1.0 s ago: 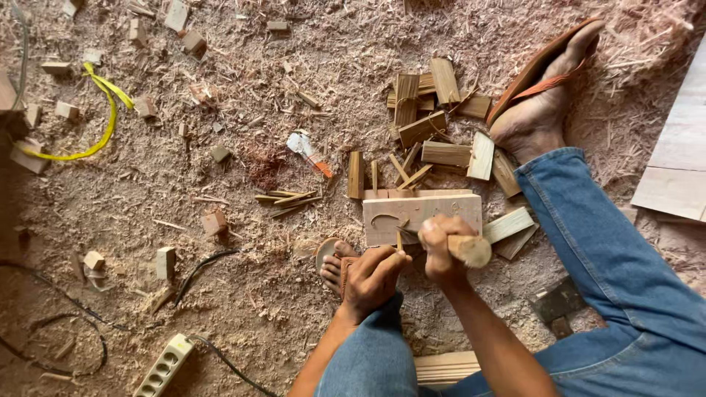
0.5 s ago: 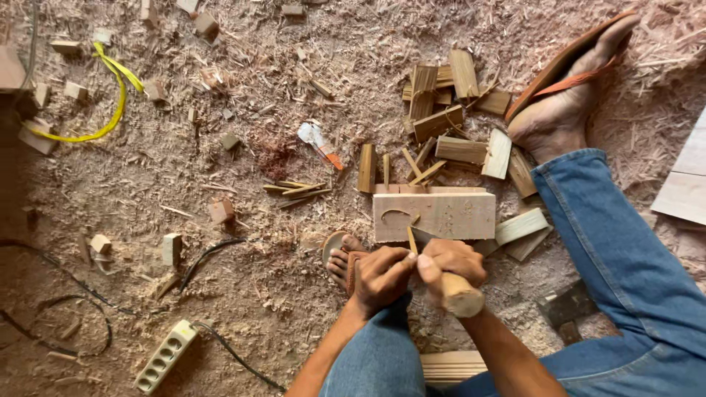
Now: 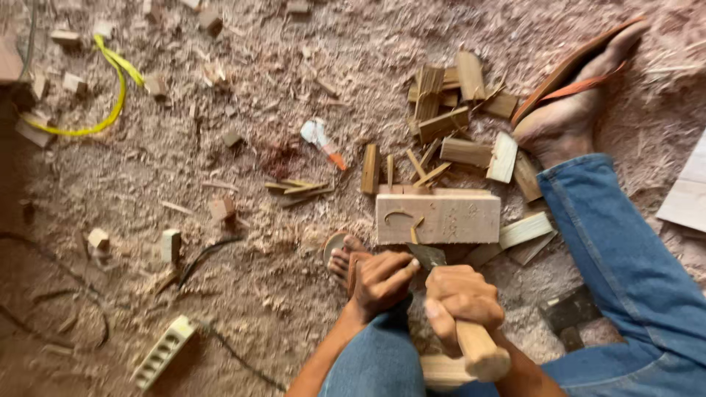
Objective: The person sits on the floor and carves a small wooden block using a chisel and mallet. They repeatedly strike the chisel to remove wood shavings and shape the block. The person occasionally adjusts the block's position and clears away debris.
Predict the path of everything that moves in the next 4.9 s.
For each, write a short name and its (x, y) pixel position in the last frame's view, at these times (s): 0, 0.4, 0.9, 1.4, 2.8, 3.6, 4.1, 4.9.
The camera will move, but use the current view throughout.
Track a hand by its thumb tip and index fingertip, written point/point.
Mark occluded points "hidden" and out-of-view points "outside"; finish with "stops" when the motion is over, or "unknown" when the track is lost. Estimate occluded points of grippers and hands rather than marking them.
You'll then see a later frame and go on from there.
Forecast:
wooden-handled carving knife: (459, 311) (448, 314) (436, 278) (440, 313) (451, 276) (449, 263) (455, 232) (463, 295)
thin wooden peg: (415, 243) (412, 235) (411, 250) (410, 235) (293, 205) stops
thin wooden peg: (432, 174) (432, 174) (432, 174) (432, 174) (432, 171) (402, 178) (359, 205) (416, 234)
left hand: (409, 264)/(413, 256) (412, 261)/(407, 257) (408, 264)/(403, 261) (408, 261)/(398, 262) (420, 175)/(416, 169) (403, 202)/(375, 157) (372, 232)/(332, 192) (410, 256)/(405, 248)
right hand: (427, 274)/(436, 285) (418, 281)/(430, 298) (413, 271)/(424, 287) (404, 283)/(416, 294) (420, 251)/(431, 267) (426, 245)/(437, 259) (450, 210)/(456, 228) (445, 294)/(453, 303)

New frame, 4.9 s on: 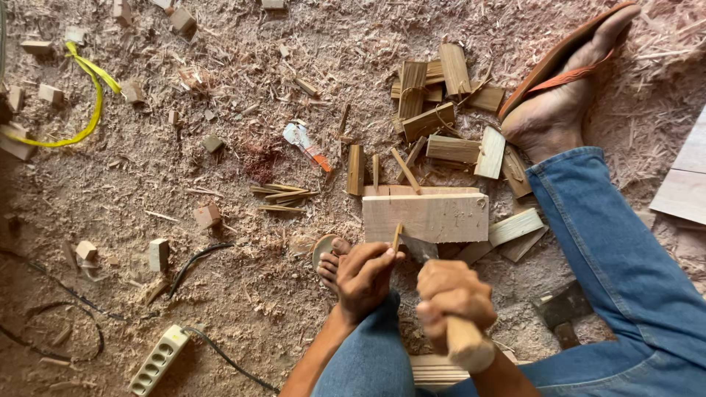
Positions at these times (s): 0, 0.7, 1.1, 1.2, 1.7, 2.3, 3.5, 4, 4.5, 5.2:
wooden-handled carving knife: (448, 302) (431, 289) (438, 257) (456, 230) (451, 333) (447, 248) (443, 284) (427, 267) (425, 273) (424, 291)
thin wooden peg: (396, 241) (390, 236) (387, 246) (384, 241) (382, 250) (383, 251) (381, 245) (386, 244) stops
right hand: (429, 302)/(438, 310) (408, 295)/(424, 301) (427, 239)/(436, 251) (442, 224)/(452, 235) (407, 262)/(420, 275) (423, 229)/(434, 244) (416, 258)/(422, 271) (408, 259)/(414, 272) (404, 267)/(415, 282) (402, 289)/(420, 301)

